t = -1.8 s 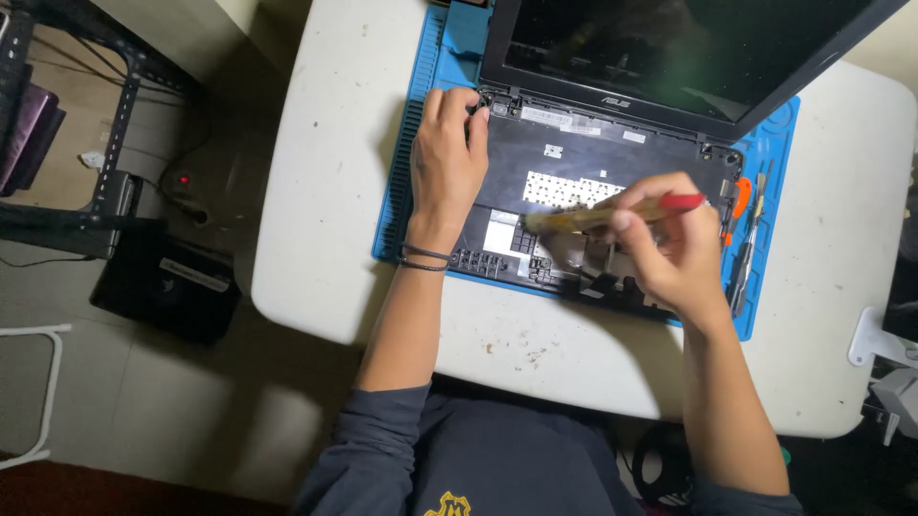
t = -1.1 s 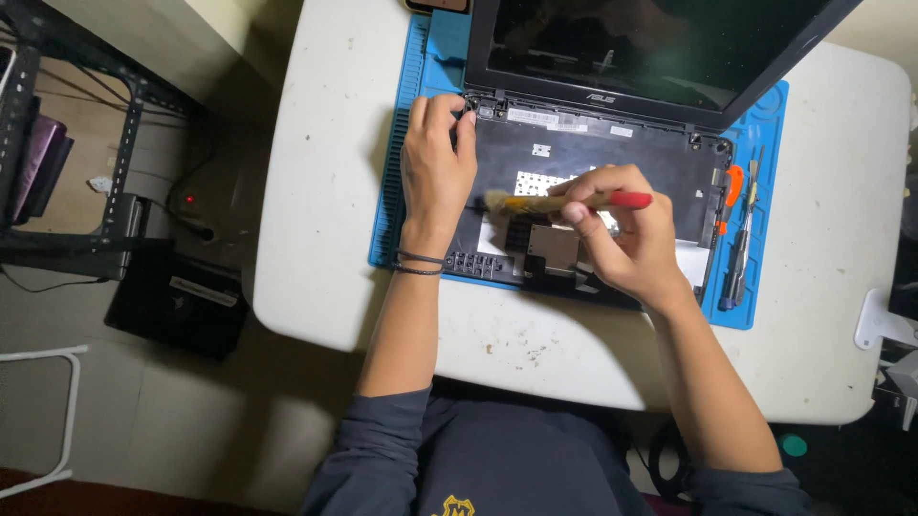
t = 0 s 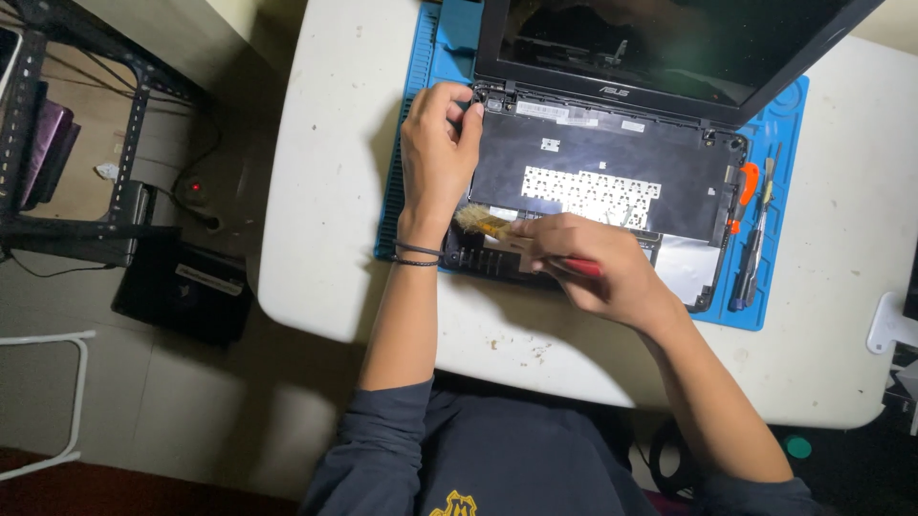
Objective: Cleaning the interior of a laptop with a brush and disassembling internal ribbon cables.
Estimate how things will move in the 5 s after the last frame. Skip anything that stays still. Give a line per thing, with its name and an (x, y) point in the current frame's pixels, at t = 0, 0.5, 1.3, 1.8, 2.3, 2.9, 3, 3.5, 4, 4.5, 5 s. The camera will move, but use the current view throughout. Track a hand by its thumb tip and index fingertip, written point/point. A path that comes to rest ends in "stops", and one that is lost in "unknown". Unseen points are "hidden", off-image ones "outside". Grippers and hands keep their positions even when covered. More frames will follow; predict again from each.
wooden paintbrush with red tip: (528, 242) (498, 282) (653, 222) (703, 215) (710, 224) (748, 232) (781, 239) (707, 278) (781, 249) (732, 237) (731, 232)
black keyboard ribbon cable: (600, 232) (600, 232) (600, 232) (600, 232) (629, 272) (631, 239) (627, 237) (617, 231) (618, 235) (627, 249) (617, 261)
left hand: (476, 107)/(470, 102) (475, 107)/(471, 100) (523, 133)/(527, 117) (544, 168)/(558, 154) (583, 307)/(591, 272) (596, 246)/(586, 248) (596, 236)/(580, 240) (594, 229)/(578, 233) (594, 234)/(580, 237) (596, 253)/(590, 249) (586, 270)/(596, 252)
right hand: (543, 261)/(535, 261) (552, 309)/(508, 314) (659, 224)/(676, 211) (710, 208)/(723, 207) (727, 214)/(741, 211) (764, 219)/(778, 217) (801, 223)/(821, 225) (716, 288)/(715, 288) (790, 236)/(804, 236) (738, 231)/(751, 229) (746, 213)/(757, 218)

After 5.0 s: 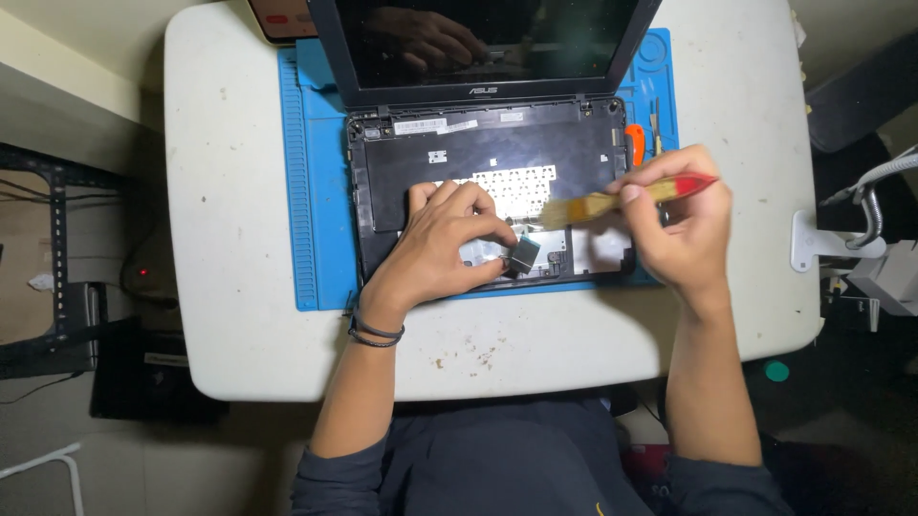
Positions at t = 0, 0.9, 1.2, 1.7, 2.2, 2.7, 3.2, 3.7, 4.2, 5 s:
wooden paintbrush with red tip: (620, 199) (622, 127) (668, 112) (682, 187) (673, 205) (662, 237) (638, 257) (665, 235) (682, 231) (677, 114)
left hand: (504, 268)/(507, 249) (500, 257)/(503, 242) (518, 265)/(518, 221) (518, 232)/(516, 214) stops
right hand: (627, 179)/(639, 180) (638, 119)/(649, 118) (679, 112)/(685, 107) (688, 181)/(692, 178) (677, 202)/(679, 196) (662, 234)/(659, 232) (644, 256)/(637, 254) (667, 227)/(664, 232) (679, 215)/(681, 217) (683, 100)/(691, 99)

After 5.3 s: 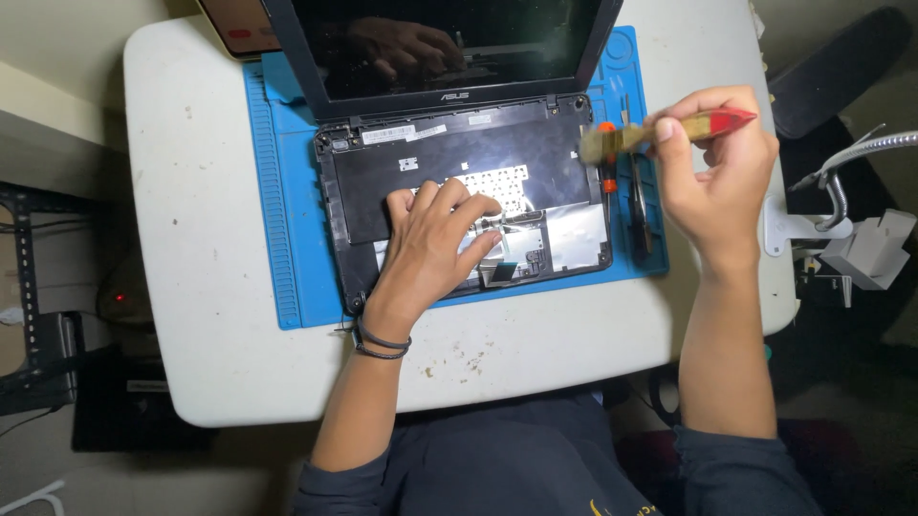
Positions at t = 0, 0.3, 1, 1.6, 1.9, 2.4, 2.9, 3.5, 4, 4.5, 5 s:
wooden paintbrush with red tip: (660, 133) (635, 135) (642, 201) (614, 243) (567, 257) (589, 240) (569, 248) (498, 263) (471, 279) (444, 287) (472, 277)
black keyboard ribbon cable: (498, 262) (498, 262) (498, 262) (498, 262) (498, 262) (495, 261) (484, 255) (475, 241) (474, 232) stops
left hand: (496, 233)/(494, 217) (495, 234)/(494, 216) (496, 233)/(493, 219) (496, 235)/(493, 219) (493, 235)/(494, 220) (499, 271)/(492, 274) (480, 237)/(475, 247) (471, 224)/(465, 224) stops
right hand: (666, 115)/(673, 113) (641, 135)/(636, 136) (643, 199)/(644, 201) (613, 233)/(612, 235) (562, 248)/(559, 246) (589, 228)/(589, 228) (567, 242)/(567, 239) (492, 263)/(493, 260) (470, 282)/(468, 275) (451, 296)/(446, 287) (470, 280)/(472, 277)

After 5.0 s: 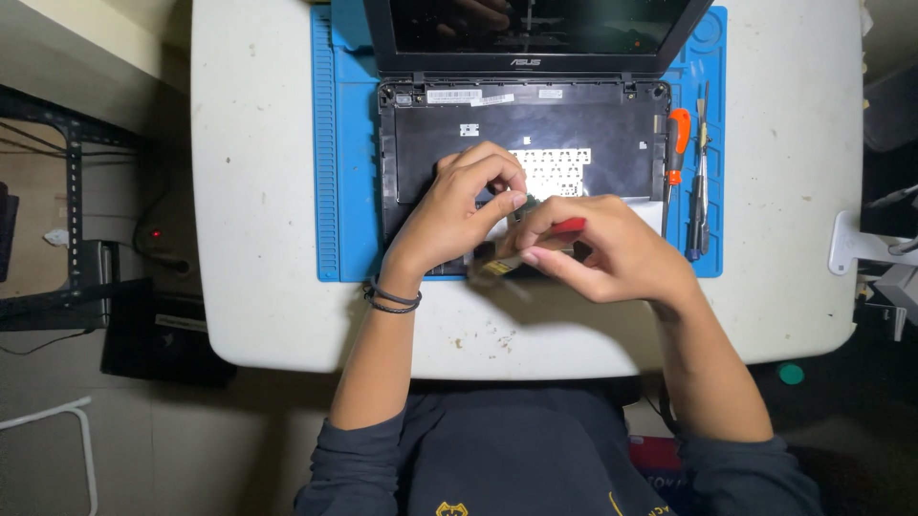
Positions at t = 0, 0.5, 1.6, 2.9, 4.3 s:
wooden paintbrush with red tip: (525, 252) (640, 237) (705, 211) (734, 130) (723, 146)
black keyboard ribbon cable: (528, 205) (528, 224) stops
right hand: (523, 255)/(524, 252) (637, 232)/(638, 227) (703, 191)/(709, 190) (741, 109)/(755, 109) (730, 139)/(740, 139)

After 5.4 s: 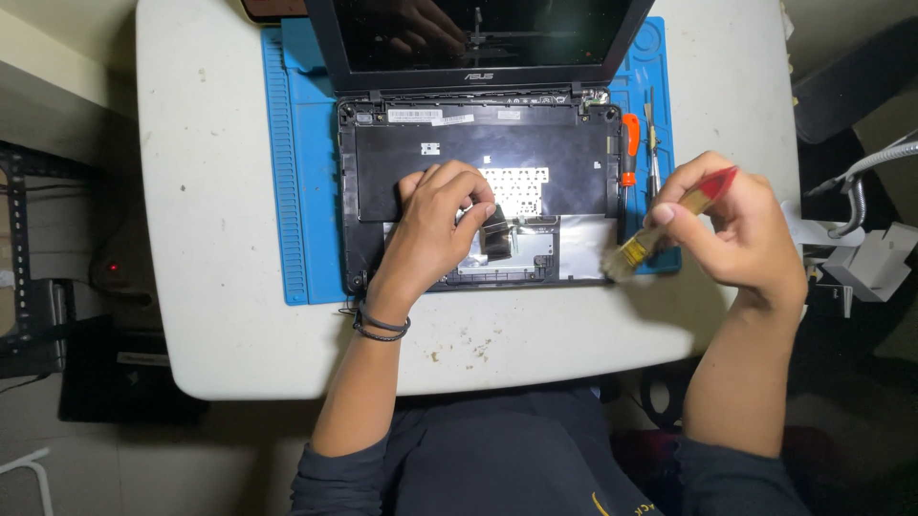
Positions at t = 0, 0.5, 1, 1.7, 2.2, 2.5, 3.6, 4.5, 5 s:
wooden paintbrush with red tip: (667, 224) (634, 244) (648, 202) (631, 235) (650, 186) (612, 162) (678, 142) (668, 205) (692, 115)
black keyboard ribbon cable: (495, 235) (496, 233) (496, 234) (495, 234) (495, 232) (496, 233) (496, 233) (495, 234) (502, 265)
right hand: (657, 207)/(664, 207) (624, 238)/(625, 241) (637, 193)/(642, 187) (625, 229)/(620, 228) (646, 168)/(654, 167) (633, 138)/(643, 131) (690, 125)/(696, 126) (664, 181)/(671, 181) (691, 125)/(684, 120)

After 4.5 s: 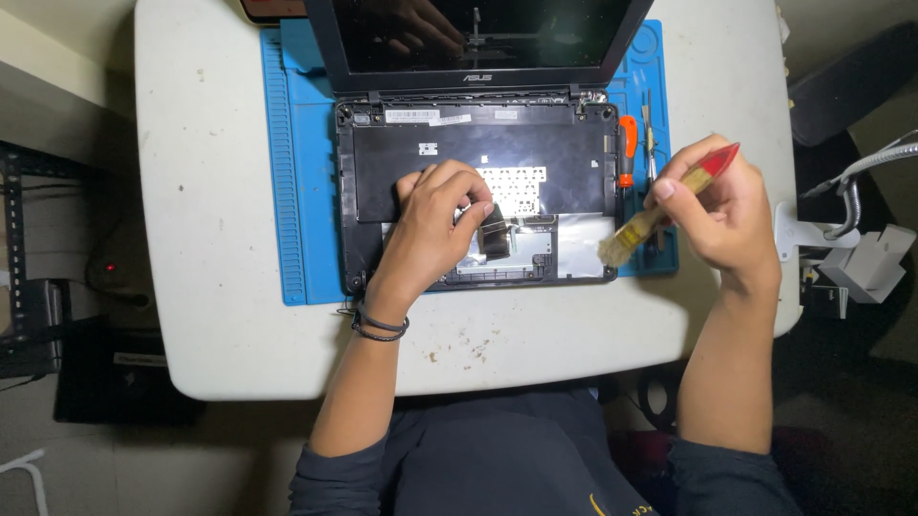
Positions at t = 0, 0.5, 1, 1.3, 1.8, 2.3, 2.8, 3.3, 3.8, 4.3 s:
wooden paintbrush with red tip: (664, 204) (688, 114) (651, 128) (641, 124) stops
black laptop keyboard top case: (480, 188) (480, 188) (480, 188) (479, 193) (488, 191) (482, 169) (421, 172) (370, 211) (438, 174) (564, 185)
black keyboard ribbon cable: (493, 234) (500, 264) (500, 264) (500, 264) (508, 254) (512, 224) (480, 170) (399, 165) hidden hidden
left hand: (486, 206)/(483, 213) (482, 210)/(483, 216) (431, 169)/(434, 172) (354, 167)/(337, 147) (331, 159)/(338, 149) (338, 165)/(389, 153) (368, 182)/(412, 173) (384, 200)/(426, 181) (404, 181)/(361, 150) (271, 175)/(339, 163)
right hand: (660, 181)/(668, 182) (687, 126)/(680, 121) (647, 155)/(647, 146) (634, 168)/(640, 184) (643, 160)/(646, 172) (652, 58)/(647, 62) (554, 2)/outside (570, 307)/(506, 235) (643, 245)/(648, 220) (763, 191)/(774, 170)

